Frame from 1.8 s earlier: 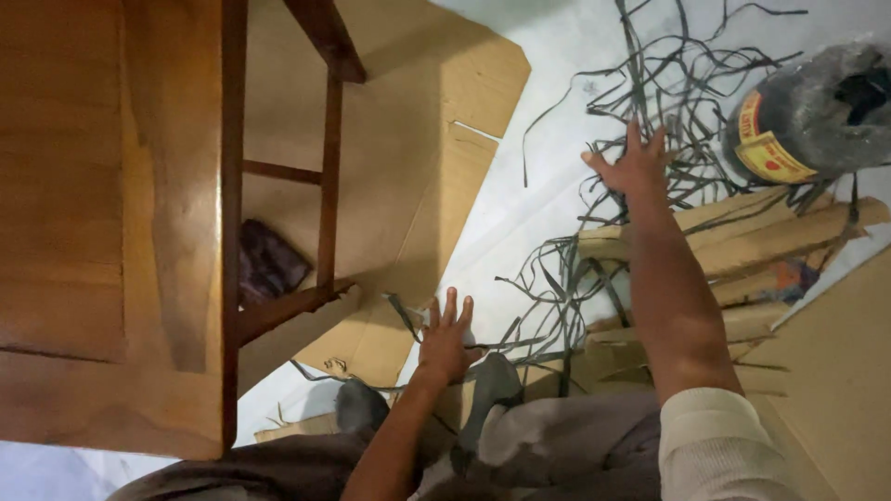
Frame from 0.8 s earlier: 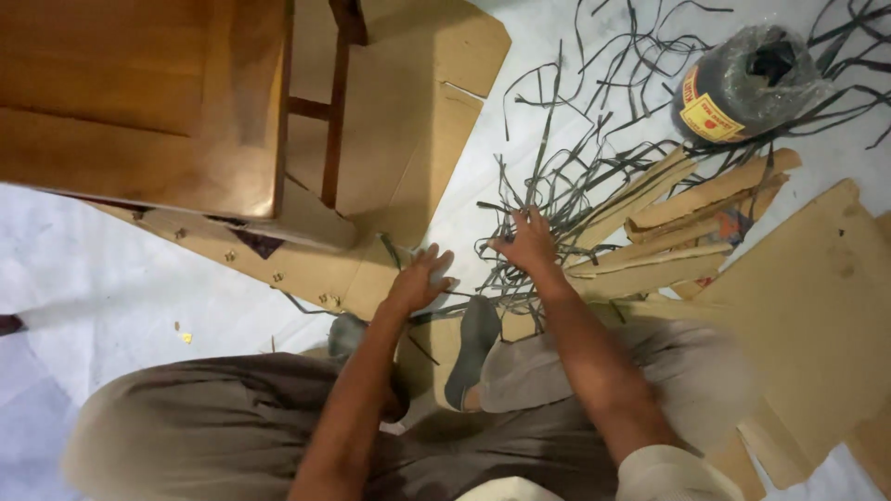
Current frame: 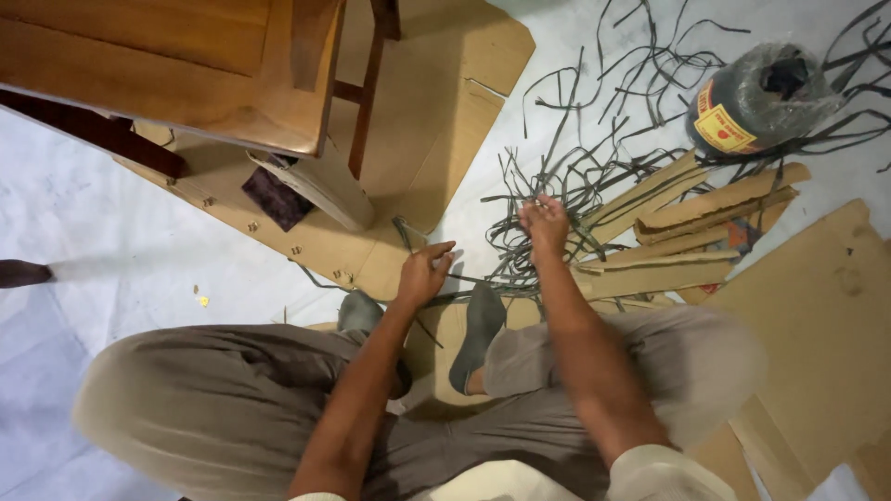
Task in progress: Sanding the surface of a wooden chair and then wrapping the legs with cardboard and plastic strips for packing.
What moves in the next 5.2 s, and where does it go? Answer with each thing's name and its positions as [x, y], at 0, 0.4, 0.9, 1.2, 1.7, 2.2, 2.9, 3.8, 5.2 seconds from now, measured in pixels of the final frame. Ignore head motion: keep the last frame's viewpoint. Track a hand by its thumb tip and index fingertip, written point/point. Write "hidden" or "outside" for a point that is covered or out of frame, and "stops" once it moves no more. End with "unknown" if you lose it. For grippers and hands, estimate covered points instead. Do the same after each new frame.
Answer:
black plastic strip: hidden [465, 243] [444, 223] [430, 194] [449, 163] [387, 152] hidden [278, 186] [320, 183]
tangle of black plastic strips: [546, 216] [504, 226] stops
left hand: [451, 255]/[452, 243] [459, 232]/[464, 237] [431, 214]/[442, 225] [427, 214]/[432, 225] [375, 189]/[297, 175] [367, 159]/[315, 133] [327, 177]/[319, 132] [310, 170]/[310, 167] [335, 172]/[325, 167]
right hand: [526, 207]/[532, 198] [469, 253]/[465, 249] [452, 239]/[444, 234] [434, 192]/[431, 191] [404, 107]/[390, 95] [374, 156]/[354, 138] [330, 176]/[320, 131] [322, 173]/[324, 138] [354, 141]/[360, 140]

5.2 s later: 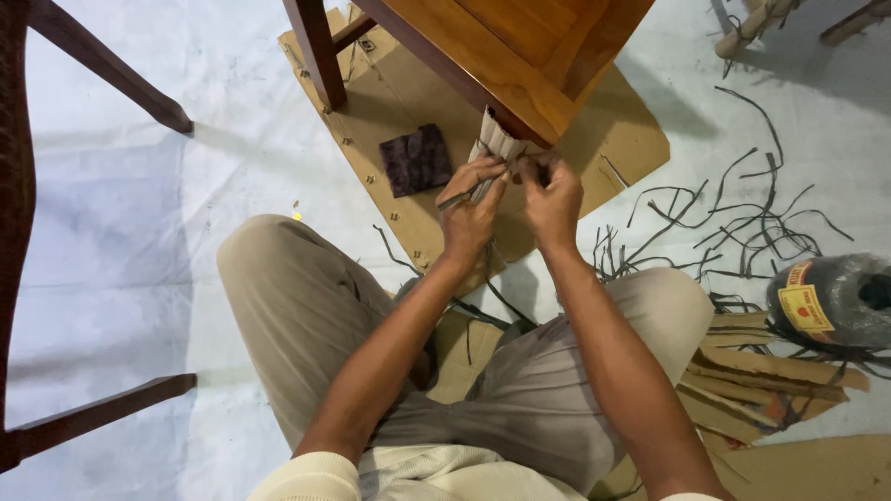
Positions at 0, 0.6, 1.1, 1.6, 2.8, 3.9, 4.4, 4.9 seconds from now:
black plastic strip: [480, 178] [487, 162] [497, 162] [502, 162] [503, 154] [504, 152] stops
left hand: [504, 176]/[499, 168] [511, 201]/[510, 190] [497, 185]/[491, 167] [500, 189]/[496, 186] [494, 166]/[503, 168] [487, 173]/[479, 170] [486, 166]/[480, 170] [482, 169]/[487, 164]
right hand: [523, 161]/[527, 163] [512, 168]/[510, 171] [510, 173]/[507, 173] [519, 183]/[522, 185] [519, 174]/[521, 173] [532, 155]/[535, 146] [541, 146]/[542, 129] [543, 144]/[540, 131]

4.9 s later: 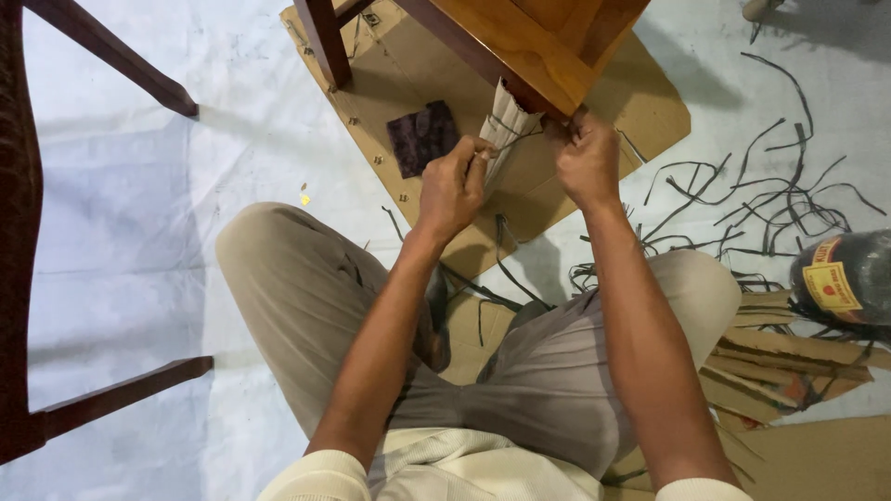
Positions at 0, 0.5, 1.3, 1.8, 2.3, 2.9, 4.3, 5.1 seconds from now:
left hand: [483, 152]/[488, 148] [474, 135]/[479, 127] [489, 153]/[499, 146] [498, 146]/[506, 126] [503, 140]/[509, 127] [506, 138]/[507, 126] [512, 134]/[508, 126] [502, 114]/[501, 120]
right hand: [547, 124]/[544, 111] [551, 149]/[541, 143] [518, 149]/[509, 142] [518, 144]/[521, 139] [521, 142]/[523, 136] [523, 137]/[530, 131] [520, 141]/[515, 134] [527, 159]/[527, 153]

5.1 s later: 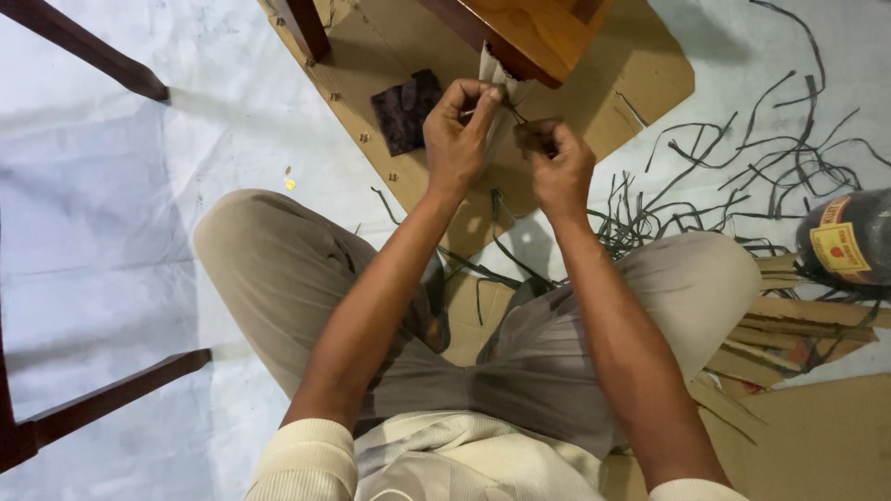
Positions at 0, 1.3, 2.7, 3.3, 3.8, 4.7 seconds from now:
black plastic strip: hidden hidden [559, 221] [535, 231] [553, 134] [533, 135]
left hand: [495, 90]/[493, 97] [504, 178]/[496, 182] [514, 217]/[520, 223] [516, 238]/[520, 236] [465, 143]/[454, 120] [478, 91]/[485, 84]
right hand: [523, 137]/[524, 131] [533, 194]/[534, 185] [522, 246]/[519, 238] [566, 211]/[558, 205] [553, 147]/[551, 134] [525, 135]/[527, 131]

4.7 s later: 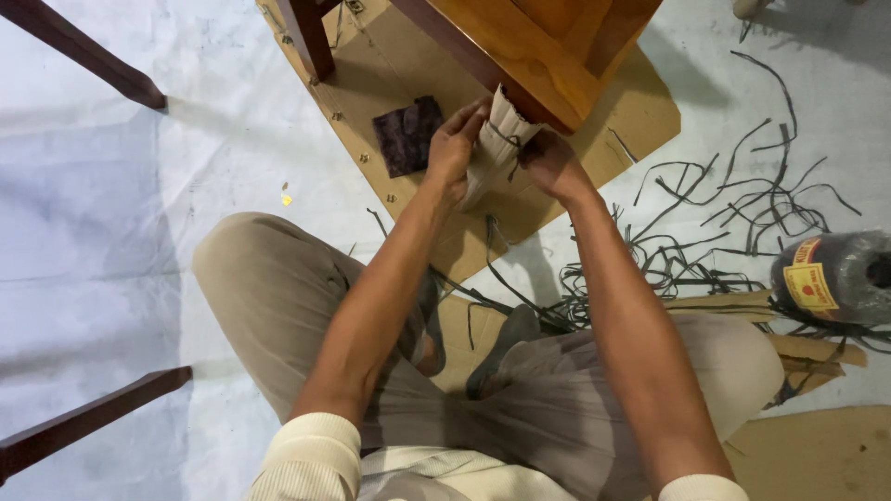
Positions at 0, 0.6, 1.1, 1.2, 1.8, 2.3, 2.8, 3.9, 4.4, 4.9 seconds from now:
black plastic strip: [529, 157] [519, 156] [492, 174] [491, 174] [483, 167] [486, 169] [483, 163] stops
left hand: [479, 112]/[485, 105] [461, 143]/[463, 142] [475, 166]/[474, 163] [476, 171]/[475, 167] [487, 181]/[488, 180] [489, 188]/[491, 186] [481, 191]/[488, 185] [479, 186]/[477, 188] [482, 192]/[478, 193] [475, 173]/[477, 173]
right hand: [522, 156]/[524, 152] [538, 153]/[529, 142] [517, 172]/[515, 177] [513, 177]/[512, 181] [490, 201]/[492, 200] [508, 183]/[508, 184] [490, 169]/[498, 173] [499, 188]/[489, 172] stops

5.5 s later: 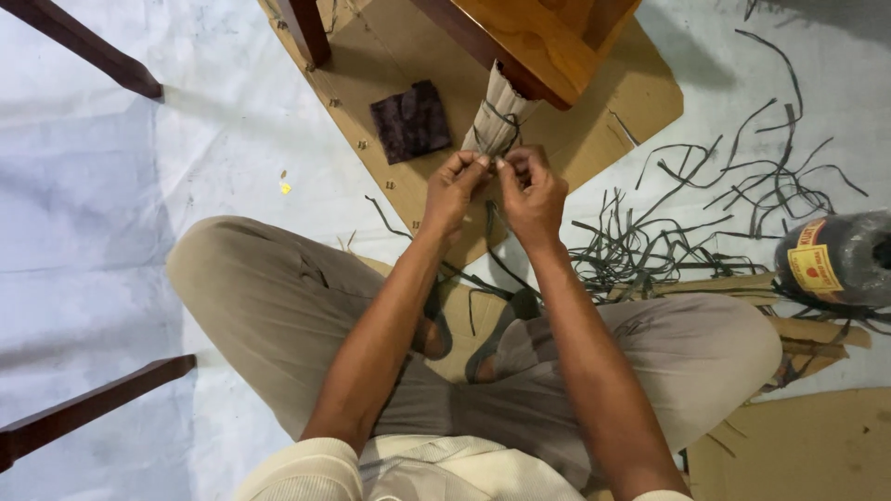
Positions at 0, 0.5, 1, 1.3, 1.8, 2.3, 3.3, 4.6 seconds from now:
left hand: [483, 160]/[485, 161] [483, 165]/[484, 149] [481, 169]/[475, 165] [478, 160]/[471, 160] [470, 156]/[465, 154] [477, 165]/[470, 162] [485, 148]/[483, 144] [492, 160]/[487, 154]
right hand: [502, 163]/[508, 160] [505, 165]/[501, 153] [508, 164]/[512, 159] [519, 152]/[522, 146] [535, 137]/[537, 134] [522, 167]/[523, 158] [500, 161]/[495, 153] [499, 163]/[495, 147]

